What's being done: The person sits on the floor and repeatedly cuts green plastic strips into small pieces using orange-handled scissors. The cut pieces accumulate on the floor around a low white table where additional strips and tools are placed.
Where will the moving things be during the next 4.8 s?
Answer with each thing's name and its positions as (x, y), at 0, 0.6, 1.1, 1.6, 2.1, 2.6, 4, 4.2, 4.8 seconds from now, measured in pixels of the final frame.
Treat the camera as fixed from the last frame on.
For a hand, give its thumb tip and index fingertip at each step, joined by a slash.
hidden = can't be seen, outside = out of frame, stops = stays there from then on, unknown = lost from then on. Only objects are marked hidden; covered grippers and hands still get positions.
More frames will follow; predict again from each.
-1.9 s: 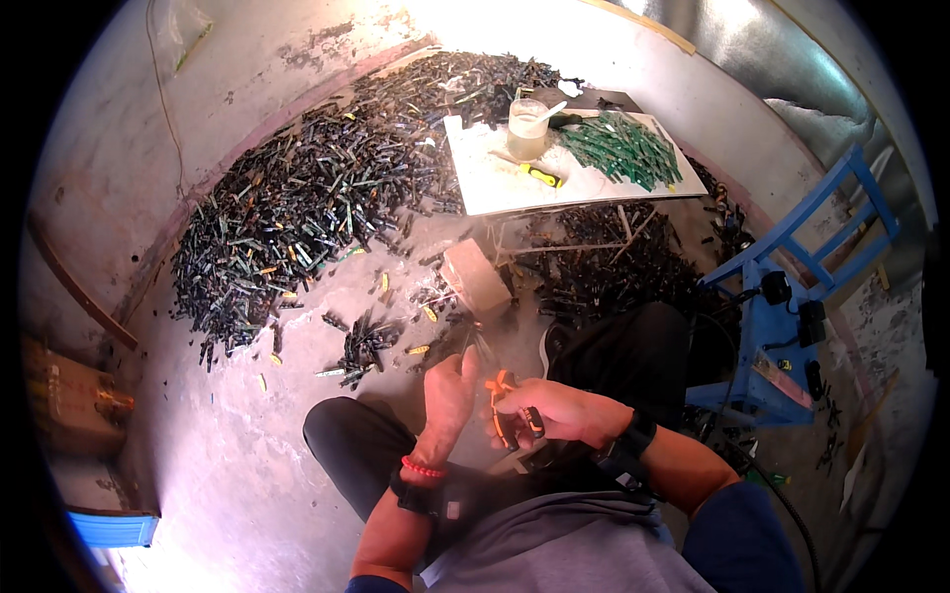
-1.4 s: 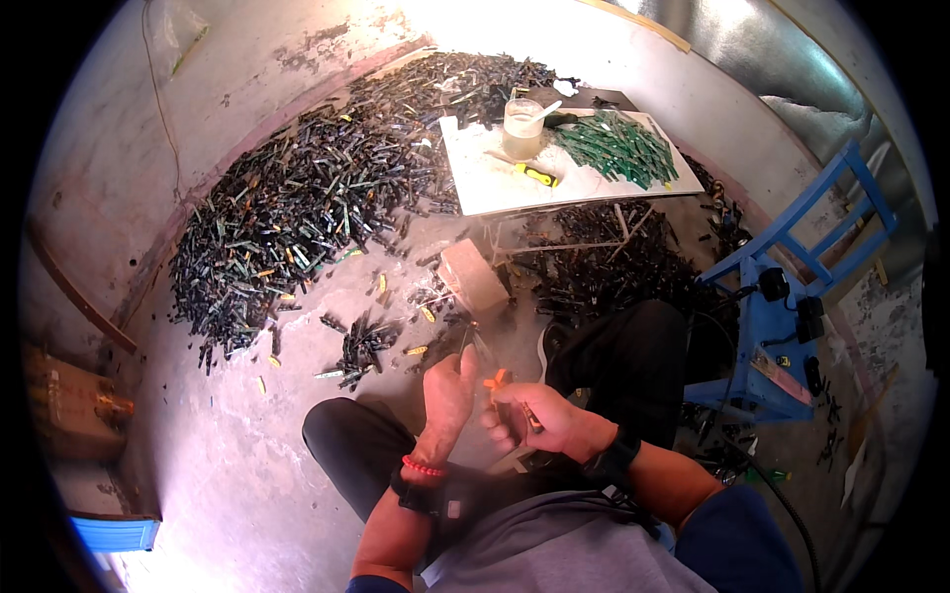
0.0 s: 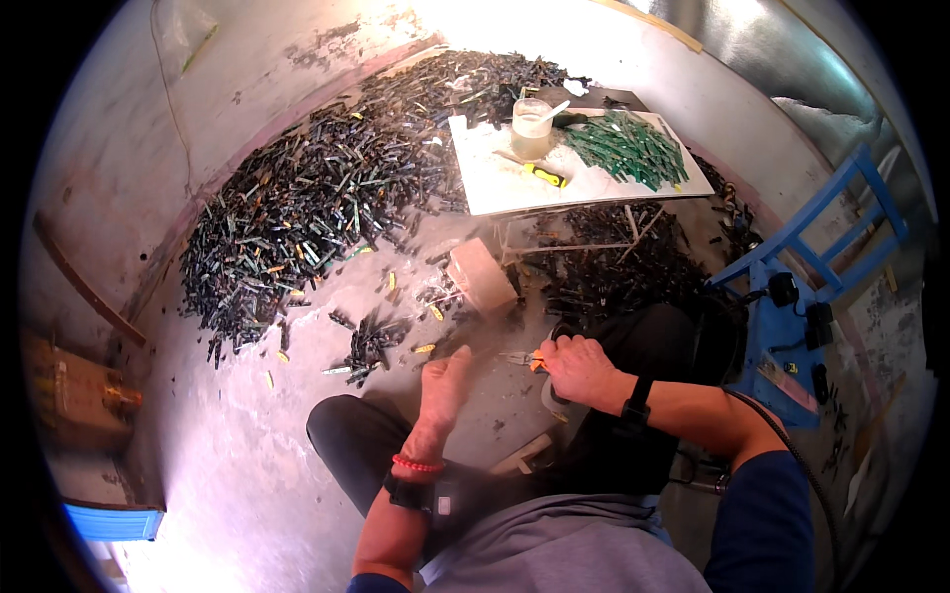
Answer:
orange-and-black handled pliers: (536, 362) (526, 427) (505, 428) (497, 381) (542, 361) (529, 417) (527, 329) (526, 335) (541, 360)
narrow green circuit strip with black backing: (475, 353) (473, 354) (483, 354) (467, 345) (481, 345) (462, 349) (501, 371) (499, 378) (486, 357)
left hand: (465, 348)/(466, 381) (465, 345)/(468, 373) (473, 350)/(477, 372) (475, 356)/(487, 375) (460, 347)/(454, 381) (449, 343)/(459, 370) (489, 357)/(494, 390) (485, 352)/(495, 385) (444, 333)/(476, 354)
right hand: (560, 365)/(559, 355) (549, 436)/(536, 427) (509, 453)/(513, 455) (491, 404)/(499, 407) (552, 376)/(556, 361) (540, 435)/(542, 437) (517, 355)/(519, 352) (519, 360)/(520, 354) (515, 375)/(519, 370)

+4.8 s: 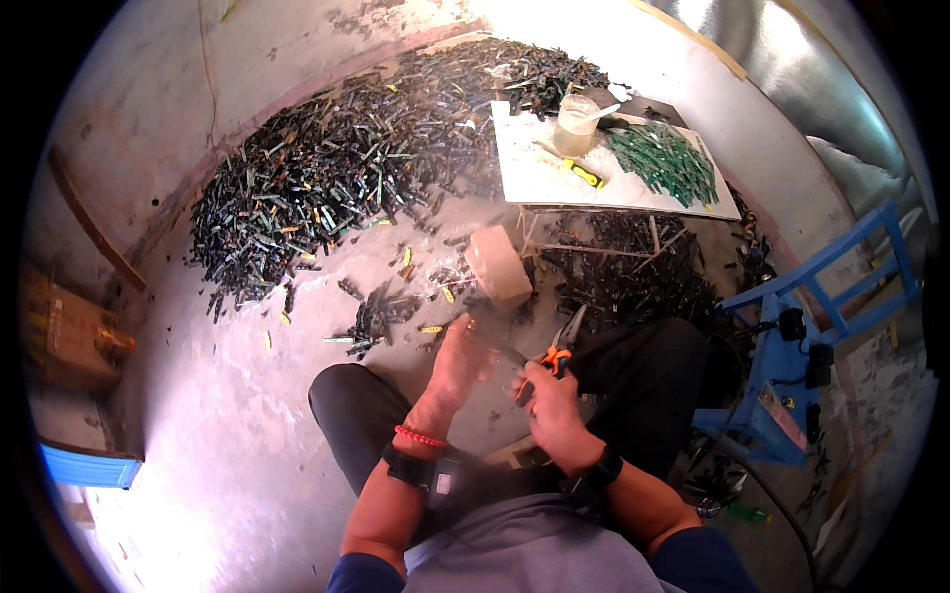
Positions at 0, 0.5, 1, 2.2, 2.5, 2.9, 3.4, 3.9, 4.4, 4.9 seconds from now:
orange-and-black handled pliers: (555, 357) (507, 382) (520, 375) (515, 375) (505, 376) (508, 372) (528, 356) (536, 368) (519, 315) (514, 323)
narrow green circuit strip with black backing: (500, 347) (479, 353) (471, 348) (476, 338) (472, 337) (476, 334) (477, 340) (479, 340) (496, 338) (495, 340)
left hand: (460, 317)/(491, 342) (454, 312)/(488, 347) (448, 312)/(473, 349) (461, 316)/(488, 338) (455, 317)/(474, 347) (462, 313)/(475, 351) (465, 319)/(483, 350) (471, 324)/(477, 355) (486, 326)/(502, 358) (482, 324)/(504, 355)
right hand: (527, 368)/(531, 364) (482, 392)/(477, 393) (514, 392)/(520, 380) (517, 397)/(525, 372) (508, 399)/(521, 383) (511, 394)/(523, 380) (542, 368)/(545, 356) (533, 397)/(533, 394) (502, 339)/(507, 333) (502, 350)/(503, 337)

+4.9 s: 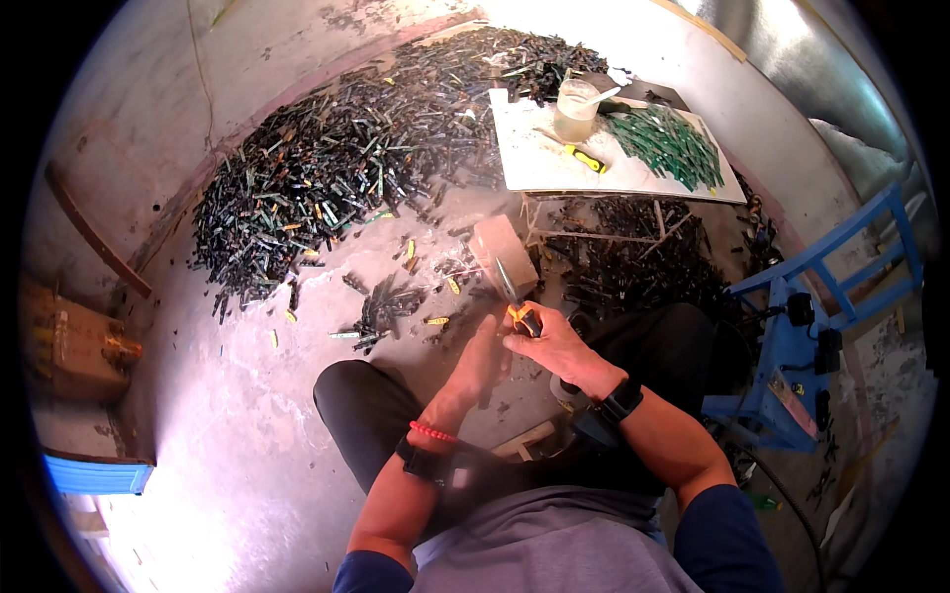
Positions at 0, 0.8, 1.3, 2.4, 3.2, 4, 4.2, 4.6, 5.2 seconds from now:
orange-and-black handled pliers: (520, 313) (541, 292) (529, 345) (517, 350) (511, 353) (545, 341) (554, 330) (597, 250) (615, 171)
narrow green circuit strip with black backing: (500, 331) (507, 327) (483, 313) (480, 312) (483, 312) (499, 322) (498, 321) (496, 332) (473, 261)
left hand: (487, 315)/(510, 345) (484, 314)/(506, 355) (467, 310)/(487, 342) (469, 316)/(483, 344) (480, 317)/(482, 345) (480, 312)/(489, 353) (484, 309)/(490, 355) (487, 321)/(504, 338) (469, 249)/(478, 283)
right hand: (507, 341)/(508, 327) (519, 317)/(522, 307) (531, 366)/(538, 350) (521, 371)/(531, 357) (508, 374)/(517, 358) (542, 363)/(537, 366) (552, 355)/(543, 355) (593, 273)/(602, 258) (614, 181)/(631, 172)

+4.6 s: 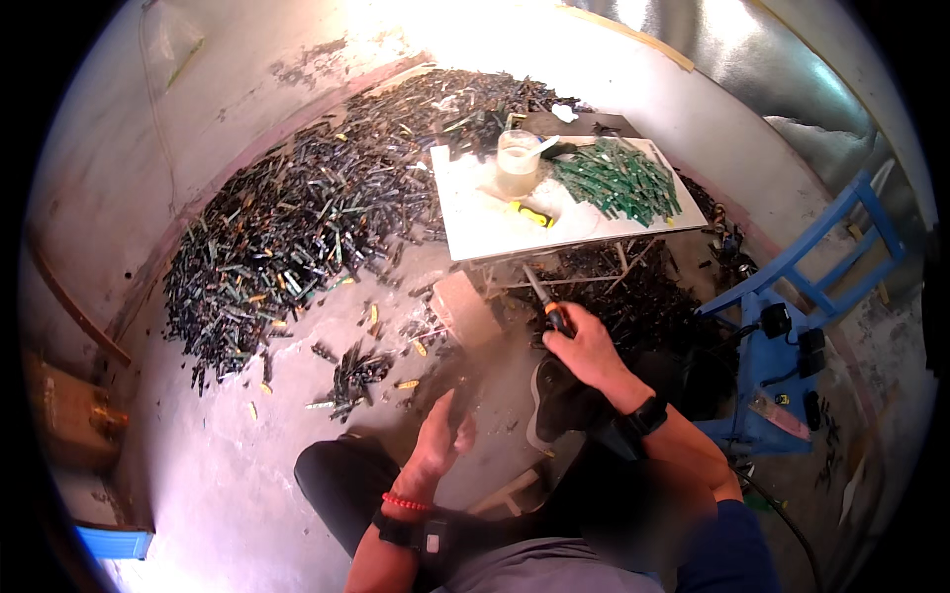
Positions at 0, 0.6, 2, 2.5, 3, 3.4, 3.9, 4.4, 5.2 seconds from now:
orange-and-black handled pliers: (552, 310) (562, 213) (556, 205) stops
narrow green circuit strip with black backing: (459, 403) (428, 335) (443, 313) (446, 302) (450, 305) (456, 310) (455, 310) (449, 317) (450, 321)
left hand: (449, 393)/(467, 408) (423, 322)/(435, 357) (427, 308)/(461, 320) (427, 302)/(455, 327) (443, 304)/(454, 338) (465, 325)/(455, 325) (443, 311)/(459, 336) (439, 321)/(456, 341) (437, 326)/(448, 357)
right hand: (550, 334)/(558, 316) (566, 230)/(583, 217) (447, 312)/(445, 299) (451, 295)/(444, 298) (464, 287)/(455, 287) (470, 291)/(457, 288) (471, 291)/(455, 291) (466, 296)/(451, 299) (466, 299)/(455, 293)

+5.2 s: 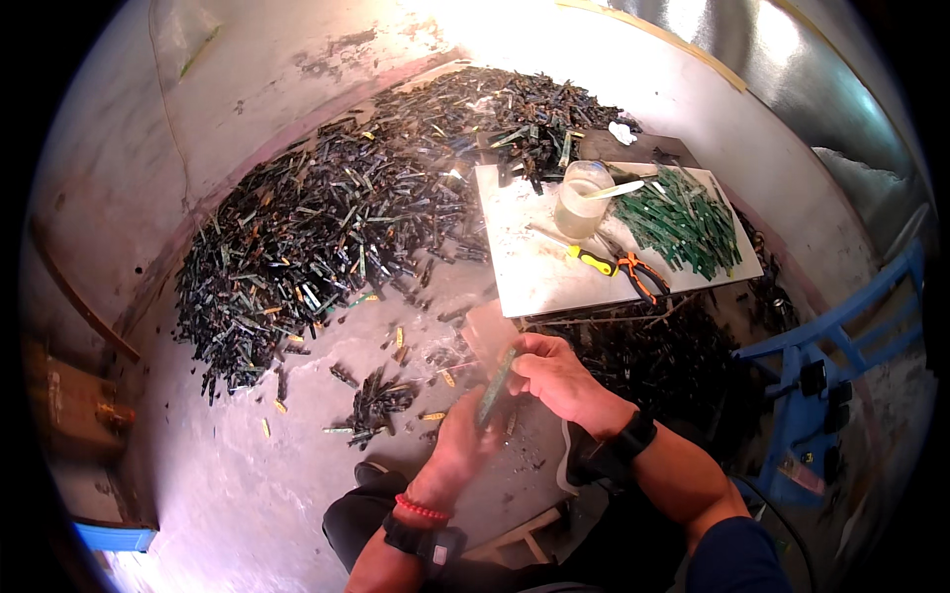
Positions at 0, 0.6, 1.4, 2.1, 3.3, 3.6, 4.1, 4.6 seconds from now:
yellow-and-black screwdriver: (580, 254) (577, 253) (594, 295) (603, 301) (595, 303) (594, 303) (573, 322) (576, 354)
narrow green circuit strip with black backing: (494, 387) (482, 370) (491, 372) (501, 374) (498, 376) (501, 379) (503, 387) (503, 400)
left hand: (479, 389)/(489, 423) (464, 372)/(475, 408) (470, 369)/(478, 408) (477, 372)/(482, 409) (477, 371)/(481, 407) (481, 377)/(485, 414) (481, 381)/(483, 420) (475, 394)/(478, 424)
right hand: (515, 365)/(503, 359) (594, 281)/(608, 259) (637, 267)/(625, 262) (636, 269)/(626, 265) (625, 269)/(619, 268) (622, 271)/(616, 270) (595, 288)/(590, 289) (591, 334)/(594, 334)

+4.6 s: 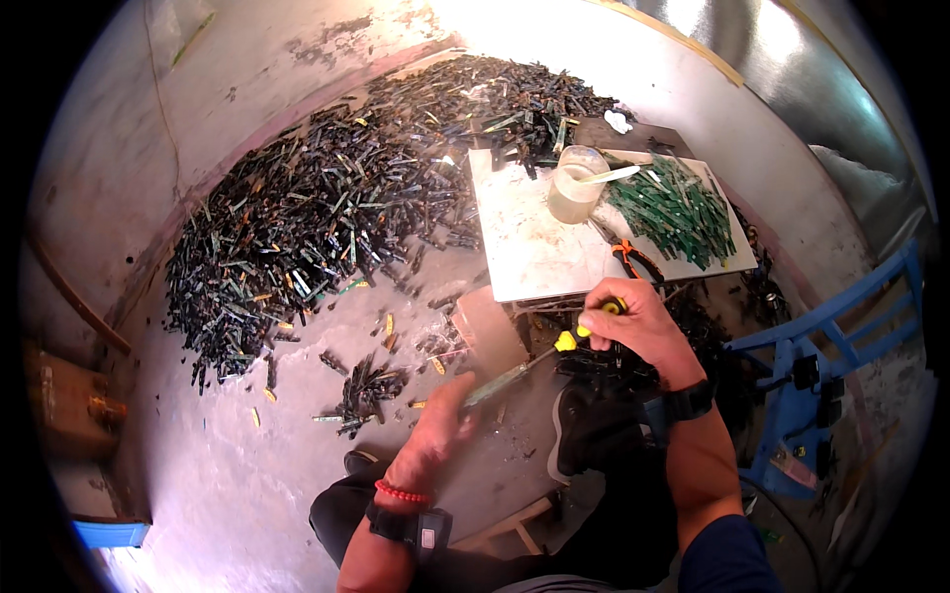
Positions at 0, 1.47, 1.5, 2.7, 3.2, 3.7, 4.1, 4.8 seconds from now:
yellow-and-black screwdriver: (570, 339) (496, 399) (494, 402) (474, 426) (474, 417) (475, 415) (475, 424) (469, 427)
narrow green circuit strip with black backing: (494, 387) (411, 380) stops
left hand: (466, 381)/(469, 411) (350, 347)/(385, 364) (348, 348)/(384, 364) (366, 351)/(381, 370) (369, 354)/(385, 369) (375, 355)/(389, 369) (376, 357)/(390, 372) (361, 355)/(385, 365)
right hand: (586, 319)/(588, 320) (523, 397)/(510, 398) (520, 402)/(506, 401) (491, 435)/(474, 413) (490, 422)/(470, 410) (485, 426)/(470, 413) (486, 426)/(463, 421) (472, 437)/(461, 420)

